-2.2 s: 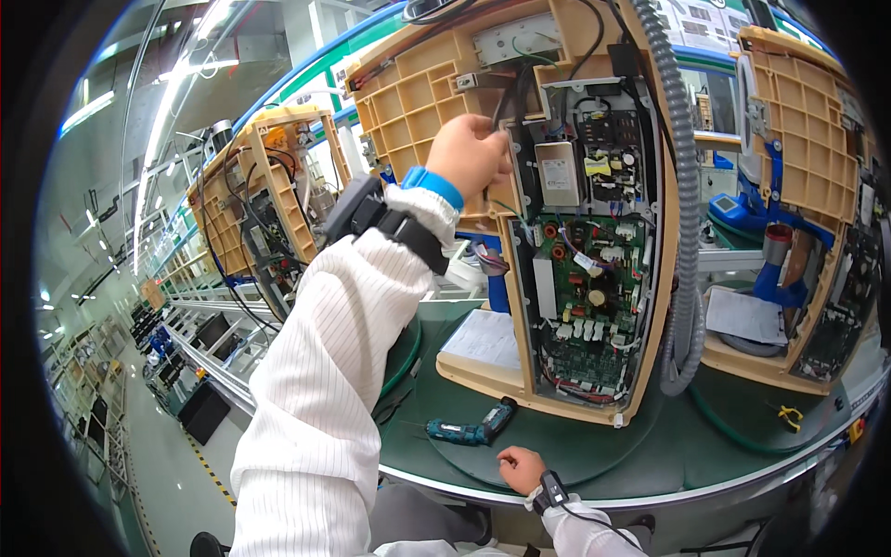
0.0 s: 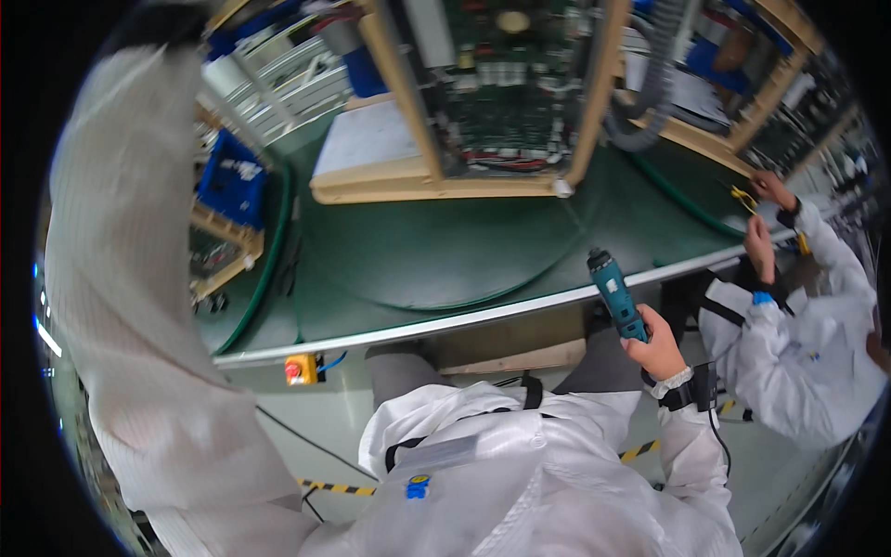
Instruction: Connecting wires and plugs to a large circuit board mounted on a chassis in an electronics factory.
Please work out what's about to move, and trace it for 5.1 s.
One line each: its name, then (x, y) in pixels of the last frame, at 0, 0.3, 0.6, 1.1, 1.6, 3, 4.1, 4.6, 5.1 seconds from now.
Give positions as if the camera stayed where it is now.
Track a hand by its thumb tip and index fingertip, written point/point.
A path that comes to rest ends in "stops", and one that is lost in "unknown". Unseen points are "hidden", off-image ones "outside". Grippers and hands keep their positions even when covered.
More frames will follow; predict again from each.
teal cordless screwdriver: (621, 306) (678, 292) (685, 279) (658, 242) (643, 231) (586, 79) hidden hidden hidden
right hand: (629, 340)/(630, 320) (677, 315)/(667, 303) (689, 288)/(675, 281) (675, 239)/(665, 232) (665, 240)/(670, 241) outside outside outside outside

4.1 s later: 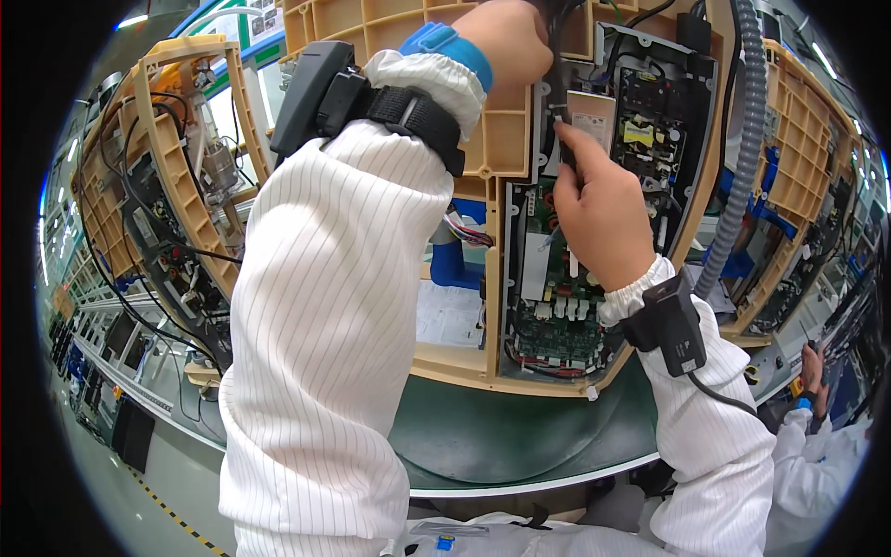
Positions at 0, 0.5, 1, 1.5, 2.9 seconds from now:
black-sleeved wire harness with white plug: (560, 111) (552, 121) (550, 130) (554, 120) (519, 127)
left hand: (547, 54)/(534, 46) (543, 56)/(537, 37) (545, 54)/(534, 43) (551, 55)/(543, 39) (531, 12)/(527, 5)
right hand: (572, 167)/(566, 129) (557, 173)/(553, 135) (555, 181)/(554, 142) (564, 175)/(556, 140) (649, 434)/(636, 417)

